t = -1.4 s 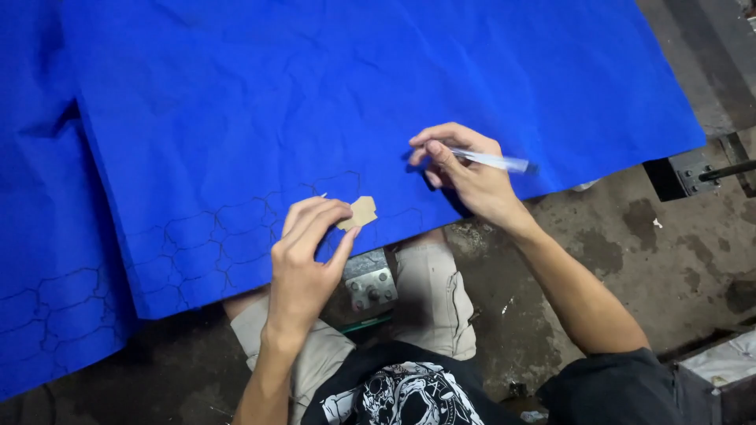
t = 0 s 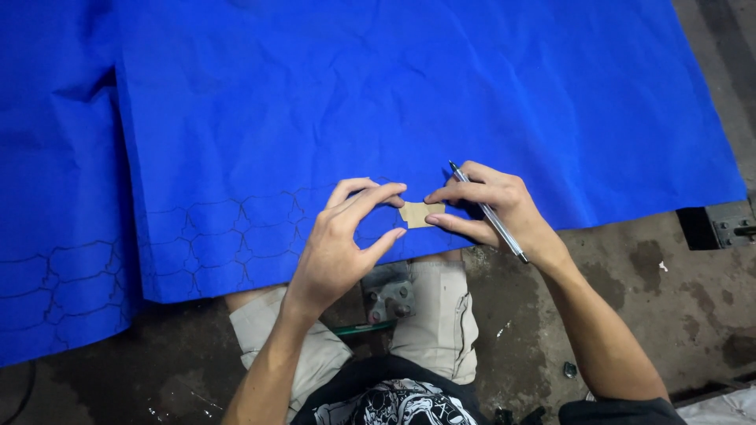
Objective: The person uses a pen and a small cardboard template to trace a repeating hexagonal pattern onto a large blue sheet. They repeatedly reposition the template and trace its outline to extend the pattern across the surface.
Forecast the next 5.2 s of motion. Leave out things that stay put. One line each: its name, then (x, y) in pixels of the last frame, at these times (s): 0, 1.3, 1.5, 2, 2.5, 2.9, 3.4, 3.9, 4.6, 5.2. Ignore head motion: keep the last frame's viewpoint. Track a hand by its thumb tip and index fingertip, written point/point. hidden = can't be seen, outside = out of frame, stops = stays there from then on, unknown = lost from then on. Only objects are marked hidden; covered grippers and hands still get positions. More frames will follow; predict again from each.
left hand: (402, 231)/(407, 187) (397, 234)/(392, 166) (399, 233)/(394, 166) (403, 235)/(399, 169) (402, 235)/(398, 170) (401, 236)/(391, 164) (401, 236)/(396, 167) (408, 233)/(405, 172) (415, 221)/(419, 220) (416, 220)/(421, 219)
right hand: (429, 217)/(430, 202) (427, 225)/(427, 205) (426, 223)/(426, 203) (428, 224)/(430, 203) (428, 224)/(429, 204) (428, 225)/(427, 206) (428, 226)/(428, 206) (431, 226)/(432, 206) (441, 207)/(442, 197) (443, 209)/(444, 201)

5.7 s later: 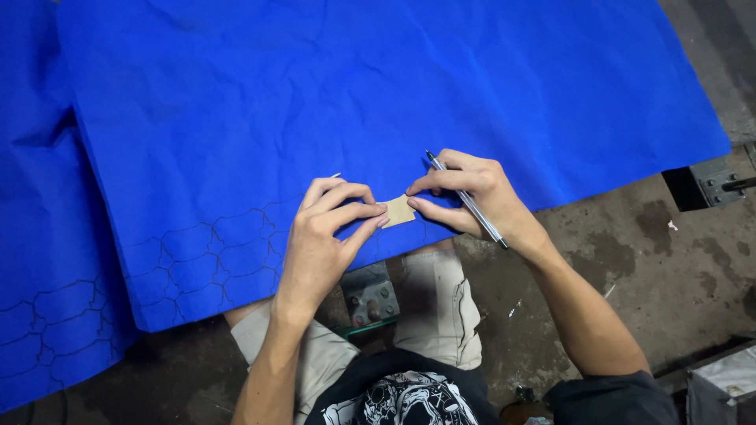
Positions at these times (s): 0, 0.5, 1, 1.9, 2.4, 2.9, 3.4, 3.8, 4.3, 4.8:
clear ballpoint pen with black end: (467, 198) (466, 199) (462, 200) (461, 200) (462, 201) (462, 202) (462, 203) (458, 200) (459, 201) (487, 180)
left hand: (385, 216)/(388, 212) (385, 215)/(386, 213) (355, 196)/(370, 184) (387, 217)/(386, 215) (390, 211)/(388, 215) (390, 212)/(389, 215) (389, 214)/(390, 215) (325, 171)/(330, 158) (393, 214)/(391, 215) (398, 216)/(410, 214)
right hand: (411, 202)/(411, 195) (407, 201)/(407, 193) (402, 209)/(404, 197) (402, 209)/(404, 196) (406, 206)/(406, 195) (406, 208)/(406, 197) (405, 209)/(405, 198) (399, 210)/(400, 198) (402, 210)/(403, 196) (433, 168)/(434, 195)

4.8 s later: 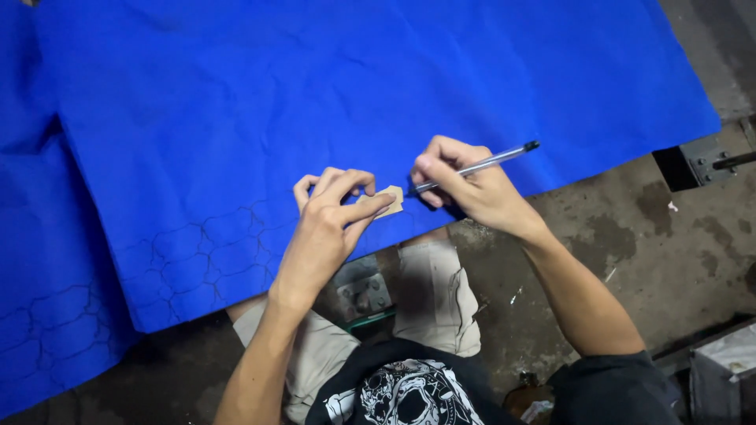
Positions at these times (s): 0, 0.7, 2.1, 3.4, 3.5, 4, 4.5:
clear ballpoint pen with black end: (472, 169) (462, 184) (463, 190) stops
right hand: (418, 159)/(421, 186) (411, 206)/(416, 202) (410, 210)/(422, 209) (410, 205)/(427, 208) (410, 203)/(426, 204) stops

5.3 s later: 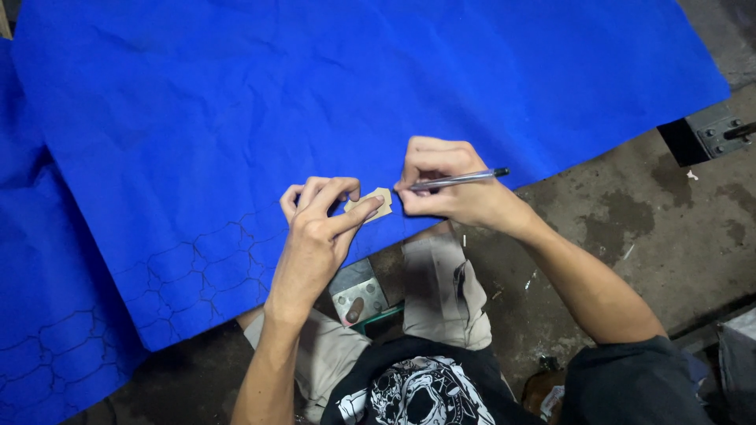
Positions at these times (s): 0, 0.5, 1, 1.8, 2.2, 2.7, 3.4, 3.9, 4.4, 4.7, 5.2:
clear ballpoint pen with black end: (450, 182) (450, 184) (450, 185) (436, 165) (440, 164) (435, 169) (434, 169) (443, 169) (461, 153) (458, 176) (410, 202)
left hand: (373, 214)/(387, 207) (372, 214)/(386, 207) (372, 214)/(386, 207) (368, 213)/(380, 208) (369, 213)/(381, 208) (369, 214)/(381, 206) (368, 214)/(381, 206) (368, 213)/(381, 207) (369, 215)/(382, 211) (373, 204)/(372, 199) (374, 208)/(368, 163)
right hand: (393, 193)/(409, 195) (392, 193)/(408, 195) (393, 199)/(406, 199) (384, 184)/(386, 179) (383, 188)/(391, 185) (379, 188)/(386, 187) (380, 188)/(387, 187) (384, 189)/(393, 188) (401, 151)/(402, 157) (398, 171)/(397, 173) (362, 225)/(357, 214)

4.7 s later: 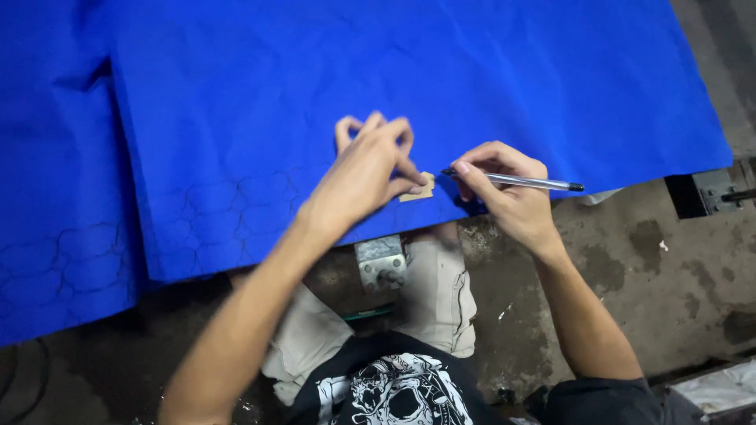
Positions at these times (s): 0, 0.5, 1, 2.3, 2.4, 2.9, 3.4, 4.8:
clear ballpoint pen with black end: (513, 179) (466, 192) (457, 184) (456, 193) (457, 191) (454, 183) (440, 166) (439, 166)
left hand: (417, 192)/(418, 188) (416, 197)/(422, 154) (414, 192)/(425, 141) (416, 193)/(426, 146) stops
right hand: (458, 164)/(456, 165) (414, 204)/(412, 194) (406, 196)/(407, 193) (404, 197)/(405, 196) (406, 196)/(407, 196) (405, 196)/(404, 193) (397, 192)/(395, 190) (401, 191)/(398, 188)

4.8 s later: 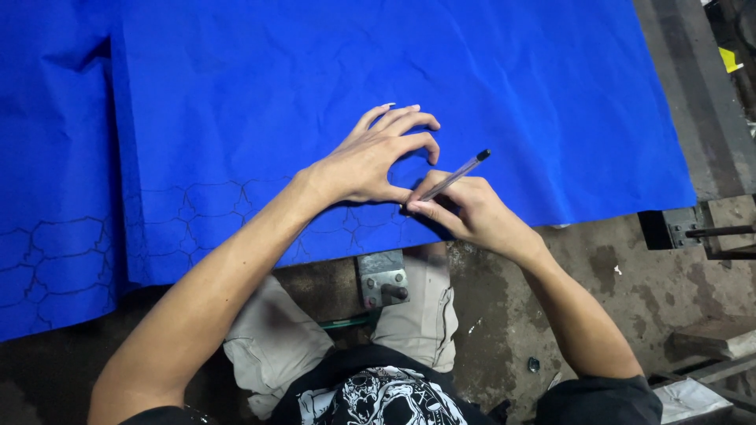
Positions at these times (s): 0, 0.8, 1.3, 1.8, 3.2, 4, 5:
small tan cardboard template: hidden hidden hidden (422, 200) (414, 176) (383, 194) (383, 194)
clear ballpoint pen with black end: (446, 183) (450, 188) (457, 194) (521, 180) (511, 188) (472, 197) (471, 199)
left hand: (417, 208)/(428, 162) (421, 211)/(428, 162) (419, 207)/(430, 162) (431, 212)/(428, 166) (404, 180)/(419, 179) (380, 207)/(389, 194) (383, 203)/(386, 195)
right hand: (408, 206)/(404, 202) (410, 207)/(405, 202) (411, 208)/(407, 206) (469, 162)/(459, 158) (482, 170)/(455, 167) (419, 208)/(429, 207) (418, 208)/(437, 212)

